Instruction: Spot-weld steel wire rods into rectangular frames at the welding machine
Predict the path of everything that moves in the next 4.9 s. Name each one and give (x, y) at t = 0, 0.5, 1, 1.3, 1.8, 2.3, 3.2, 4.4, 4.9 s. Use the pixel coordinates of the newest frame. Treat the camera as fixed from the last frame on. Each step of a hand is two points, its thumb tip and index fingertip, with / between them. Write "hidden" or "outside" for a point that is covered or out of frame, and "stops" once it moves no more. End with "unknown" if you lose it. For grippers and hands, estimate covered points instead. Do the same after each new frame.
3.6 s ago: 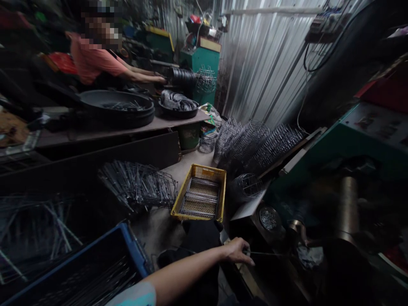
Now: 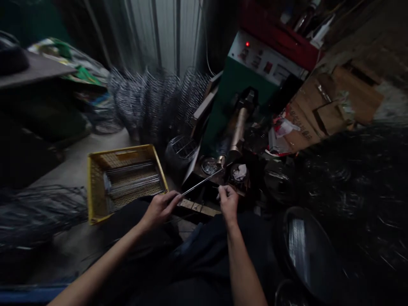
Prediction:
straight steel rod: (201, 183) (214, 180) (216, 176) (217, 175) (217, 172) (214, 172) (219, 169) hidden outside
short metal pin: (219, 195) (216, 186) (218, 183) hidden hidden hidden hidden hidden hidden
left hand: (181, 196)/(178, 204) (193, 196)/(190, 203) (197, 193)/(195, 200) (199, 191)/(197, 198) (201, 187)/(199, 194) (202, 183)/(198, 192) (209, 178)/(205, 187) (102, 196)/(106, 196) outside
right hand: (221, 186)/(220, 195) (217, 182)/(215, 190) (219, 180)/(218, 185) (221, 177)/(220, 183) (223, 174)/(224, 181) (223, 172)/(224, 177) (229, 168)/(231, 175) (168, 250)/(171, 251) (163, 252)/(165, 253)

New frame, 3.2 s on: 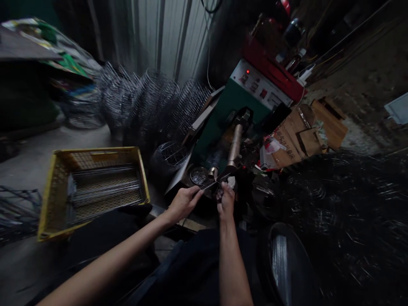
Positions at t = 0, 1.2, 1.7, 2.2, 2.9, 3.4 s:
straight steel rod: (214, 183) hidden outside hidden hidden hidden
rectangular wire frame: hidden hidden (102, 290) (102, 290) (102, 290) (102, 272)
left hand: (203, 191)/(197, 200) (77, 207)/(82, 208) outside unknown
right hand: (223, 182)/(223, 189) (145, 275)/(148, 276) (138, 278)/(139, 279) (155, 269)/(152, 270) (176, 236)/(171, 231) (176, 230)/(173, 230)

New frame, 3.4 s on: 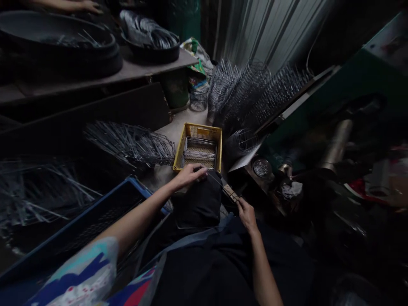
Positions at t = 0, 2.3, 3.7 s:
rectangular wire frame: (199, 201) hidden (220, 178)
left hand: (208, 169)/(208, 174) (231, 177)/(235, 177) (189, 202)/(190, 174)
right hand: (237, 203)/(234, 201) (251, 228)/(248, 217) (251, 212)/(248, 207)

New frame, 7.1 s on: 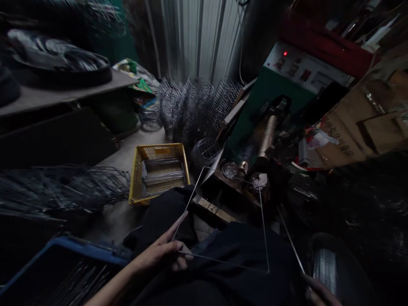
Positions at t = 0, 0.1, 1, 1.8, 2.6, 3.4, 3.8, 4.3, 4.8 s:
rectangular wire frame: (226, 219) (227, 219) (228, 218) (227, 219) (217, 219) (224, 233) (217, 227) (216, 231) (217, 226)
straight steel rod: hidden hidden (218, 198) (215, 201) (245, 211) (225, 205) (250, 214) (221, 224) (224, 225)
left hand: (184, 243)/(187, 219) (187, 244)/(188, 219) (187, 247)/(186, 219) (186, 249)/(186, 219) (180, 248)/(180, 221) (176, 268)/(183, 230) (167, 265)/(177, 228) (160, 269)/(171, 231) (166, 261)/(174, 227)

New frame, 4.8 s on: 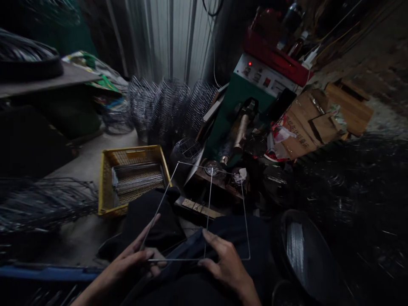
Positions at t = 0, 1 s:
rectangular wire frame: (202, 212) (211, 212)
straight steel rod: (208, 210) (220, 209)
left hand: (154, 249)/(159, 222) (169, 247)/(170, 218)
right hand: (203, 264)/(202, 231) (213, 270)/(211, 235)

